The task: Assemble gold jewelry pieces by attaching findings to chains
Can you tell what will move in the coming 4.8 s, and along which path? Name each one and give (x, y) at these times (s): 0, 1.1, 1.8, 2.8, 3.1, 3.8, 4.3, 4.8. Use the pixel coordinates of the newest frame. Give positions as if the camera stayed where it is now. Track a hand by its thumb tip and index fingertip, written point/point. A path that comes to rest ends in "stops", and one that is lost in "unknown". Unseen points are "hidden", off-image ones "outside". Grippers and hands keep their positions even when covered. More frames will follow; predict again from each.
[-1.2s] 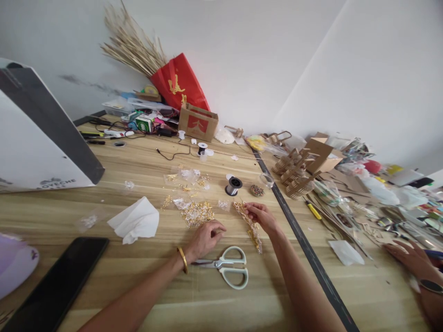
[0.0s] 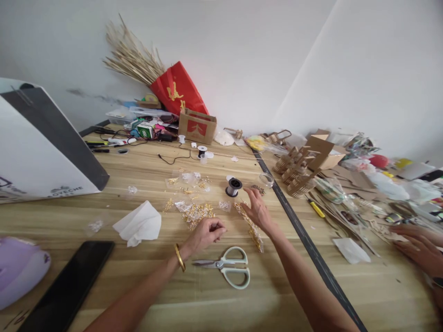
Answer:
thin beading wire: (226, 229) (200, 243) (197, 260) (203, 232) (196, 237) (204, 231) (202, 242) (200, 235)
left hand: (227, 230)/(225, 234) (199, 245)/(196, 248) (196, 263)/(195, 267) (197, 254)/(196, 257) (202, 247)/(199, 250) (196, 235)/(192, 238) (205, 244)/(198, 247) (201, 238)/(196, 241)
right hand: (242, 204)/(241, 189) (233, 187)/(232, 173) (231, 187)/(227, 175) (211, 211)/(209, 206) (194, 248)/(195, 244) (219, 234)/(217, 239) (208, 246)/(205, 239) (206, 239)/(202, 243)

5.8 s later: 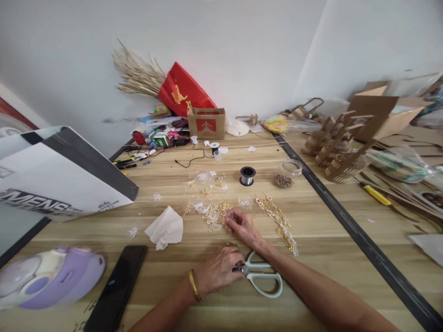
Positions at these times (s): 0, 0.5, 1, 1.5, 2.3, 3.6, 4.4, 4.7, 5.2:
pale green-handled scissors: (254, 271) (242, 285) stops
right hand: (226, 219)/(227, 221) (224, 220)/(222, 223) (225, 217)/(225, 220) (224, 217)/(224, 219) (225, 215)/(224, 218) (224, 216)/(223, 219) (221, 224)/(220, 227) stops

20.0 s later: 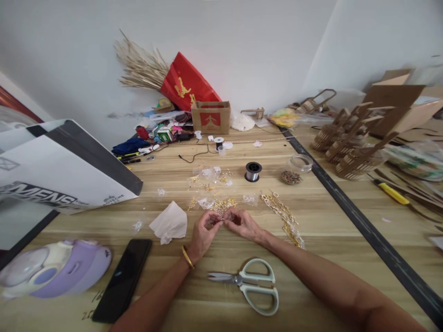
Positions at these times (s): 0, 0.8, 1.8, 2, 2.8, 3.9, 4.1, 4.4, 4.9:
left hand: (224, 224)/(220, 220) (225, 225)/(223, 221) (224, 227)/(226, 231) (223, 227)/(224, 231) (220, 222)/(220, 227) (211, 217)/(211, 222) (212, 218)/(213, 222) (220, 224)/(220, 228) (221, 225)/(222, 228)

